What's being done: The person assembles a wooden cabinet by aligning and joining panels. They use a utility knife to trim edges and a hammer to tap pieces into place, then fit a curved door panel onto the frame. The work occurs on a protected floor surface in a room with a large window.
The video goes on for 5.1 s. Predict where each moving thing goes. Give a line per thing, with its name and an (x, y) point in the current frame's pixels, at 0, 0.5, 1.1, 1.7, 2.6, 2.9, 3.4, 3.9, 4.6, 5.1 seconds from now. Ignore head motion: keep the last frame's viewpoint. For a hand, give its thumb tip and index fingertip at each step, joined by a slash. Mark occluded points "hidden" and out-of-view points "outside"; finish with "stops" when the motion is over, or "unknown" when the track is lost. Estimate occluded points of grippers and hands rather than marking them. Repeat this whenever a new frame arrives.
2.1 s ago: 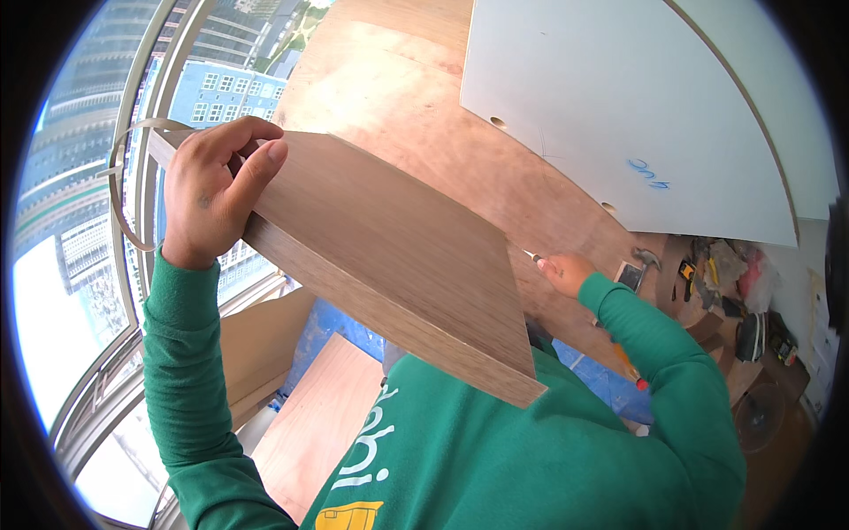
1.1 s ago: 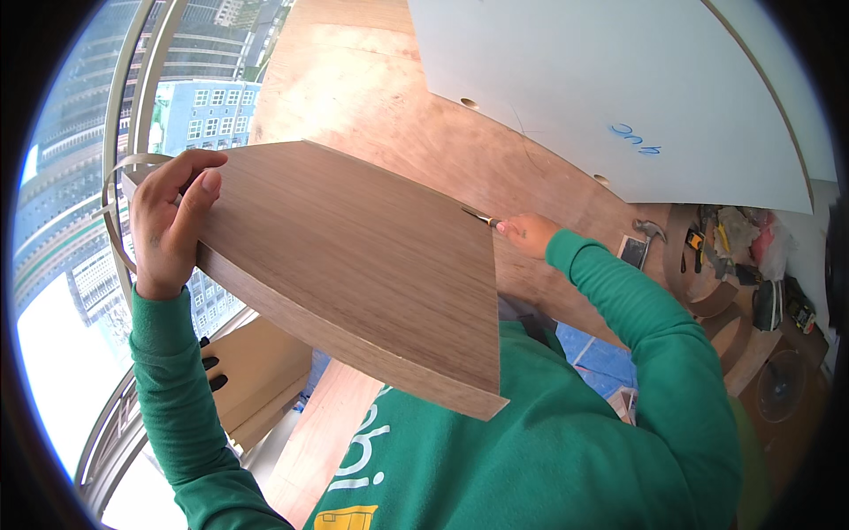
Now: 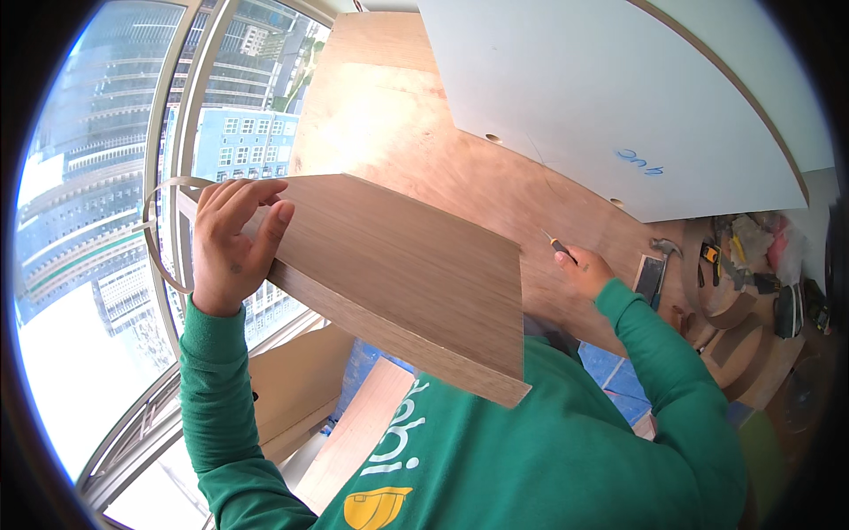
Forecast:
brown wood-grain panel: (385, 272) (365, 256) (349, 221) (344, 223) (343, 227) (344, 230) (340, 230) (343, 203) (292, 219) (327, 235)
black and orange utility knife: (564, 252) (562, 237) (499, 240) (470, 229) (510, 246) (542, 264) (497, 220) (222, 200) (208, 183) (284, 97)
left hand: (290, 206)/(278, 190) (352, 353)/(377, 281) (389, 337)/(436, 312) (401, 330)/(444, 305) (408, 336)/(452, 307) (412, 340)/(451, 308) (403, 340)/(444, 311) (395, 349)/(433, 326) (410, 355)/(444, 328) (439, 375)/(471, 346)
right hand: (557, 254)/(564, 264) (558, 242)/(566, 254) (496, 239)/(512, 250) (468, 229)/(479, 239) (506, 244)/(521, 260) (538, 263)/(553, 275) (493, 218)/(498, 225) (219, 269)/(246, 185) (160, 258)/(195, 187) (261, 138)/(285, 121)

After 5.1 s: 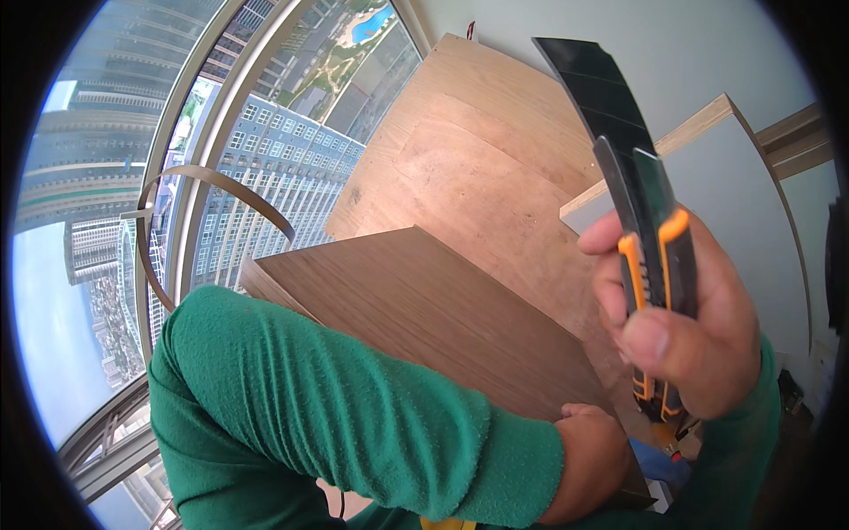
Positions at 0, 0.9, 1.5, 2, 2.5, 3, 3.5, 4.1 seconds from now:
brown wood-grain panel: (431, 325) (412, 337) (411, 337) (412, 339) (409, 341) (406, 342) (409, 342) hidden
black and orange utility knife: (655, 258) (448, 248) (440, 243) (474, 268) (532, 309) (581, 330) (451, 249) (438, 242)
left hand: (584, 489)/(596, 459) (582, 512)/(574, 487) (579, 518)/(567, 491) (567, 523)/(565, 491) (577, 526)/(597, 496) (578, 526)/(602, 494) (580, 526)/(583, 497) unknown
right hand: (608, 299)/(583, 251) (446, 245)/(450, 252) (442, 241)/(451, 251) (477, 267)/(484, 277) (535, 310)/(535, 316) (582, 330)/(577, 331) (458, 250)/(463, 263) (441, 241)/(450, 254)

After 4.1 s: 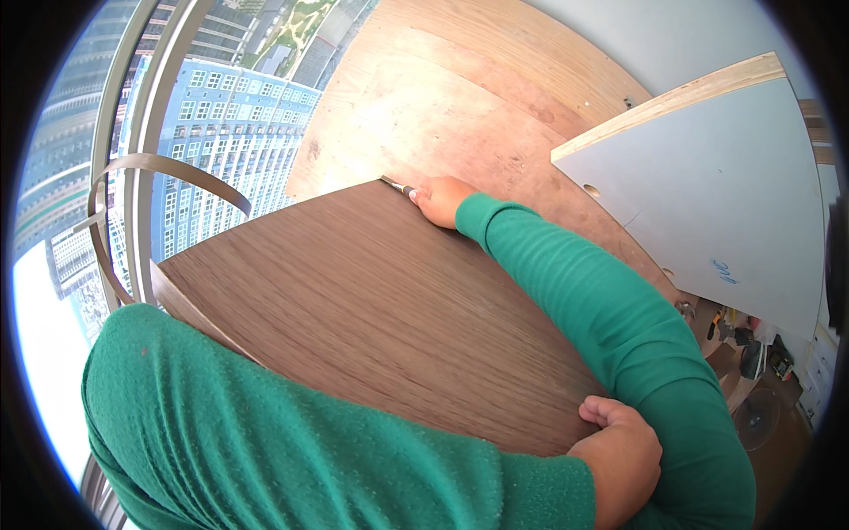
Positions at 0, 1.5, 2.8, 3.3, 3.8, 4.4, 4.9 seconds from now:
black and orange utility knife: (411, 192) (588, 308) (410, 191) (411, 193) (474, 232) (471, 214) (413, 193)
right hand: (414, 191)/(426, 204) (588, 307)/(590, 314) (413, 192)/(420, 201) (412, 193)/(423, 203) (476, 233)/(487, 244) (469, 215)/(475, 226) (411, 191)/(423, 204)

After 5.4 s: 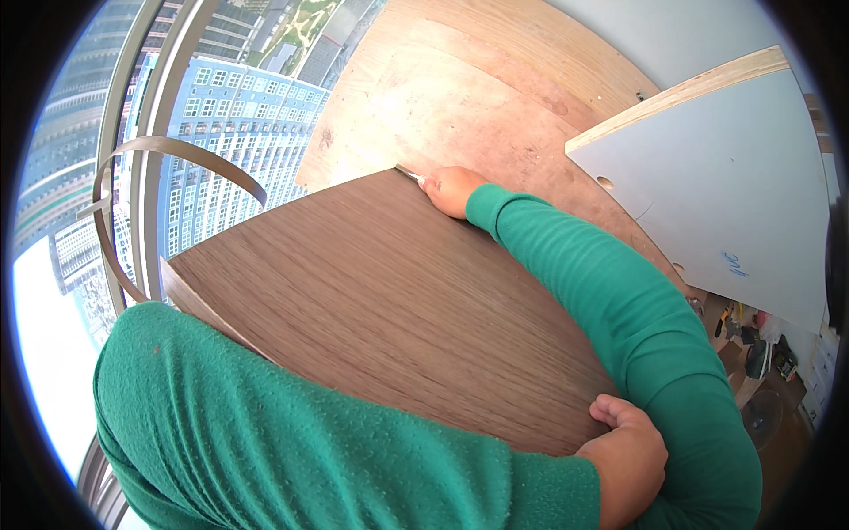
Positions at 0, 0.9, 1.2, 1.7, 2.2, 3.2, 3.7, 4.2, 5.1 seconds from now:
black and orange utility knife: (423, 182) (461, 210) (492, 224) (527, 247) (568, 269) (467, 209) (507, 235) (537, 241) (430, 188)
left hand: (582, 521)/(591, 482) (582, 518)/(581, 479) (582, 519)/(595, 475) (589, 527)/(619, 485) (592, 523)/(617, 479) unknown
right hand: (419, 181)/(434, 193) (462, 206)/(478, 223) (492, 223)/(505, 240) (526, 246)/(539, 264) (564, 268)/(571, 282) (466, 207)/(474, 219) (505, 235)/(521, 251) (533, 244)/(543, 258) (436, 191)/(445, 201)

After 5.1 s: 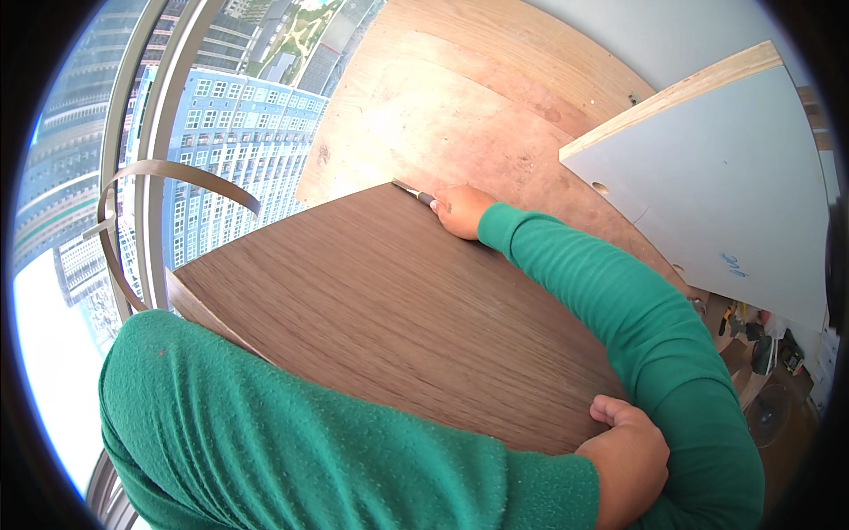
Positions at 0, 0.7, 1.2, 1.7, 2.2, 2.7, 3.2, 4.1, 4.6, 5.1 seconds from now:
brown wood-grain panel: (397, 317) (397, 316) (397, 317) (398, 317) (396, 319) (395, 322) (396, 320) (483, 333) (506, 339) (513, 331)
black and orange utility knife: (427, 200) (427, 199) (427, 200) (483, 226) (459, 218) (492, 238) (554, 272) (586, 300) (575, 297) (574, 295)
left hand: (589, 519)/(595, 475) (579, 516)/(574, 473) (588, 519)/(595, 478) (591, 510)/(599, 471) (575, 524)/(585, 486) (578, 527)/(597, 491) (588, 522)/(606, 484) (605, 481)/(603, 453) (595, 473)/(591, 459) (597, 471)/(608, 441)
right hand: (433, 203)/(442, 212) (433, 202)/(439, 211) (436, 203)/(443, 212) (488, 230)/(490, 237) (466, 221)/(473, 230) (499, 243)/(505, 251) (560, 274)/(553, 270) (592, 308)/(586, 300) (584, 306)/(578, 292) (581, 302)/(575, 292)

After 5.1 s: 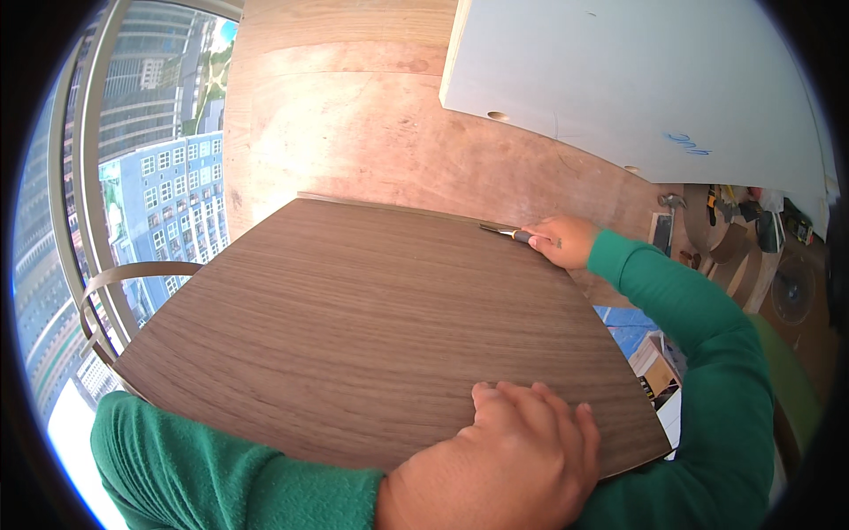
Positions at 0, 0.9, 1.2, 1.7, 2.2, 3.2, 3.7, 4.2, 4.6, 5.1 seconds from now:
brown wood-grain panel: (378, 322) (383, 322) (381, 323) (395, 328) (433, 346) (496, 354) (483, 334) (486, 348) (522, 408) (443, 403)
black and orange utility knife: (523, 237) (590, 246) (587, 210) (596, 211) stops
thin brown edge-banding strip: (411, 209) (411, 209) (411, 209) (454, 135) (576, 160) hidden hidden hidden hidden hidden
left hand: (536, 459)/(543, 423) (547, 456)/(560, 409) (549, 457)/(561, 409) (547, 463)/(578, 404) (502, 460)/(567, 394) (464, 405)/(490, 348) (452, 396)/(436, 355) (458, 386)/(487, 327) (491, 435)/(515, 409) (462, 470)/(471, 464)
right hand: (532, 242)/(526, 232) (599, 252)/(588, 238) (592, 226)/(596, 200) (535, 221)/(551, 221) (614, 252)/(622, 258) (501, 401)/(494, 400) (586, 308)/(587, 317) (507, 347)/(503, 348) (551, 345)/(552, 345) (580, 367)/(557, 338)

